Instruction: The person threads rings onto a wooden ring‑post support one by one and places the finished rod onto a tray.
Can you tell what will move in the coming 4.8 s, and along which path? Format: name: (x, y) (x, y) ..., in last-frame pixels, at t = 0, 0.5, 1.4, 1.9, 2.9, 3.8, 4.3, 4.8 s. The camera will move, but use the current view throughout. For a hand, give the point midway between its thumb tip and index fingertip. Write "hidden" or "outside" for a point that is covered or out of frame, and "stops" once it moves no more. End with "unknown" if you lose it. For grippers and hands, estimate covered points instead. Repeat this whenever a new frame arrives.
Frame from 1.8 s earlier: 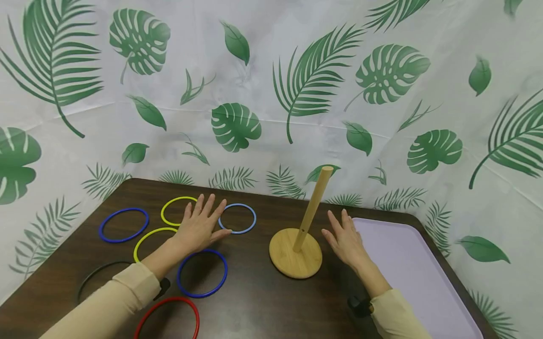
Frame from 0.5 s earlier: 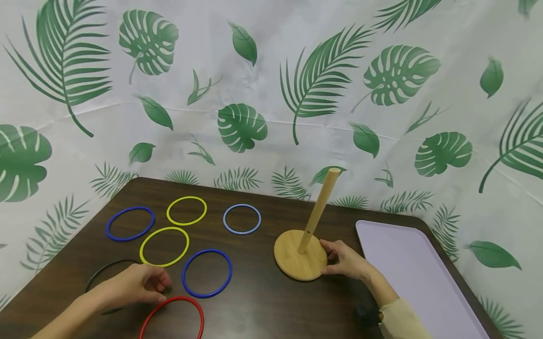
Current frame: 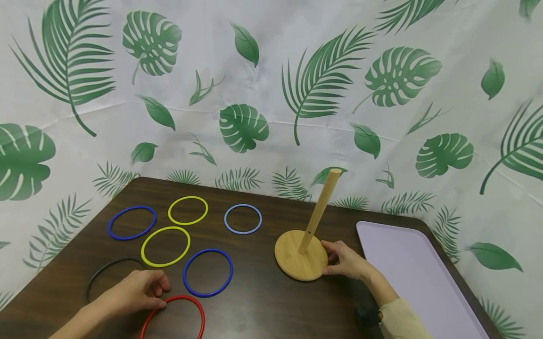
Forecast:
red ring: (173, 322) (172, 321) (205, 281) (255, 223) (329, 182) (302, 240) (303, 247) (303, 253)
left hand: (169, 299) (168, 301) (194, 261) (236, 212) (304, 184) (286, 234) (288, 240) (288, 242)

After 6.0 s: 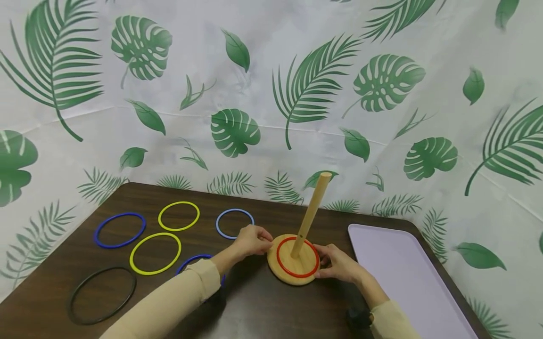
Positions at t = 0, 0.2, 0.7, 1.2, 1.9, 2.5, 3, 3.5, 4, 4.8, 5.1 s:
dark blue ring: (200, 278) (200, 278) (200, 278) (200, 278) (207, 278) (235, 250) (260, 219) (283, 205) (310, 195) (310, 211) (302, 225)
left hand: (274, 244) (261, 244) (230, 245) (210, 254) (205, 258) (224, 234) (243, 211) (263, 198) (287, 189) (290, 205) (284, 220)

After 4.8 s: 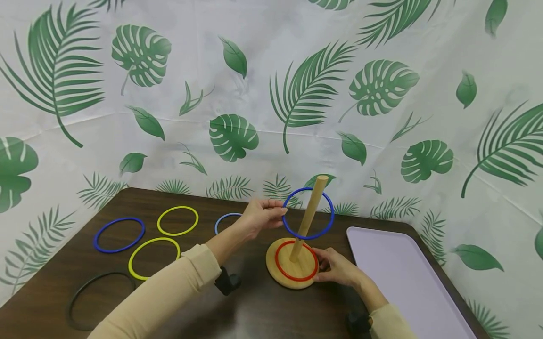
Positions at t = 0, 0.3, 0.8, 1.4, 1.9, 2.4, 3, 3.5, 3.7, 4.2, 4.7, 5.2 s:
dark blue ring: (308, 214) (300, 229) (293, 247) (295, 256) (296, 258) stops
left hand: (289, 209) (283, 223) (277, 240) (281, 246) (282, 248) (282, 249) (275, 242) (237, 222) (231, 221) (224, 222) (221, 225) (218, 227)

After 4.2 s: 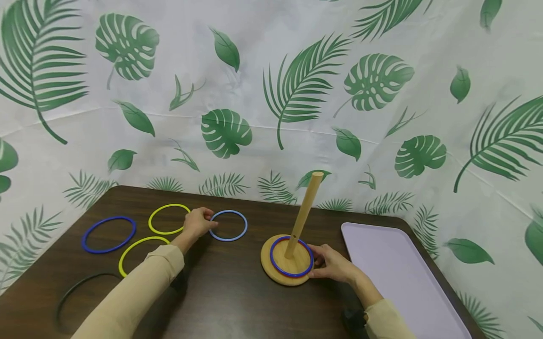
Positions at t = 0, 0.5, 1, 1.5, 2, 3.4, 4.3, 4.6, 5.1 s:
light blue ring: (228, 226) (229, 226) (227, 230) (225, 234) (231, 221) (312, 196) (287, 245) (289, 249) (291, 252)
left hand: (217, 219) (214, 222) (212, 225) (210, 228) (217, 219) (289, 191) (271, 237) (274, 239) (277, 241)

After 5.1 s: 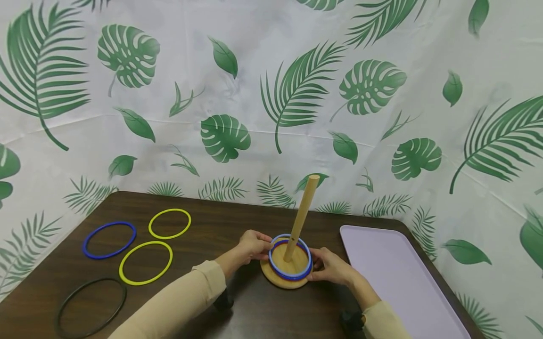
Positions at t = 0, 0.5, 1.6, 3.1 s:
left hand: (276, 244) (277, 247) (270, 248) (158, 253)

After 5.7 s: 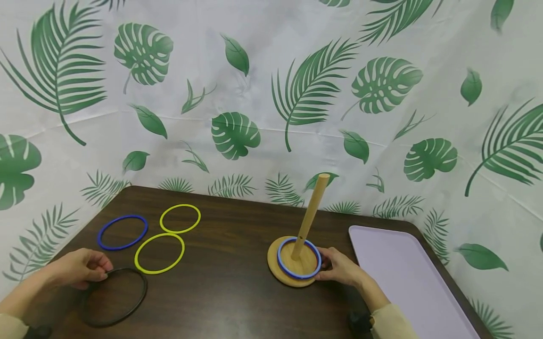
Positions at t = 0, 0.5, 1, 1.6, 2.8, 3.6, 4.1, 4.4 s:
black ring: hidden (133, 285) (166, 253) (219, 219) (312, 195) (315, 213) (301, 246) (301, 251)

